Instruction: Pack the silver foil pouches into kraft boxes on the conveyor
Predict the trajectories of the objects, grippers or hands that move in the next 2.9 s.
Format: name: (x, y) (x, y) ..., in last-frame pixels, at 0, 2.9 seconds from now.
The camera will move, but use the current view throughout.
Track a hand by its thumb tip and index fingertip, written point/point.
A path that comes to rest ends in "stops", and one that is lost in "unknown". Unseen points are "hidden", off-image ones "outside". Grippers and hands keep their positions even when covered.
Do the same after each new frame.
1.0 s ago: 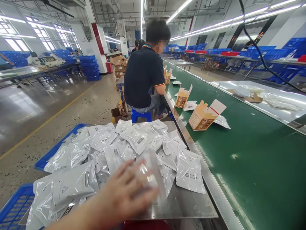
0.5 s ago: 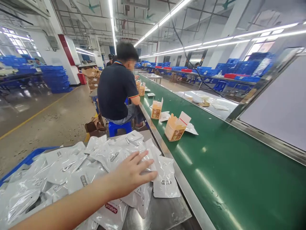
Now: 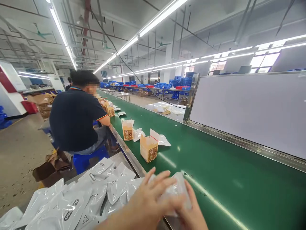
silver foil pouch: (175, 190) (203, 167)
left hand: (168, 205)/(180, 194) (152, 158)/(145, 140)
right hand: (175, 196)/(181, 178) (227, 193)/(222, 175)

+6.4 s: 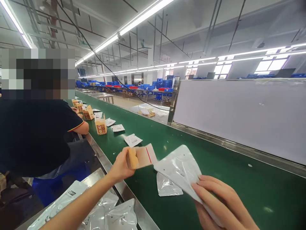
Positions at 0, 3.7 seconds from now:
open kraft box: (100, 125) (159, 183)
left hand: (134, 169)/(133, 151) (151, 186)/(145, 160)
right hand: (199, 197)/(192, 192) (203, 202)/(202, 194)

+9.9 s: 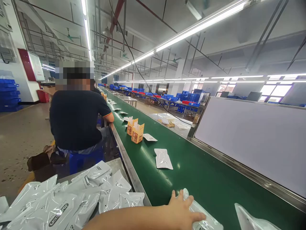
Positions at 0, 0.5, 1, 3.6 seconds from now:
silver foil pouch: (202, 214) outside stops
open kraft box: (138, 134) (140, 133) (166, 159) hidden
open kraft box: (131, 127) (131, 127) (131, 127) (183, 175)
left hand: outside/(206, 217) (143, 138)/(133, 133) (158, 168)/(159, 151) (174, 180)/(172, 161)

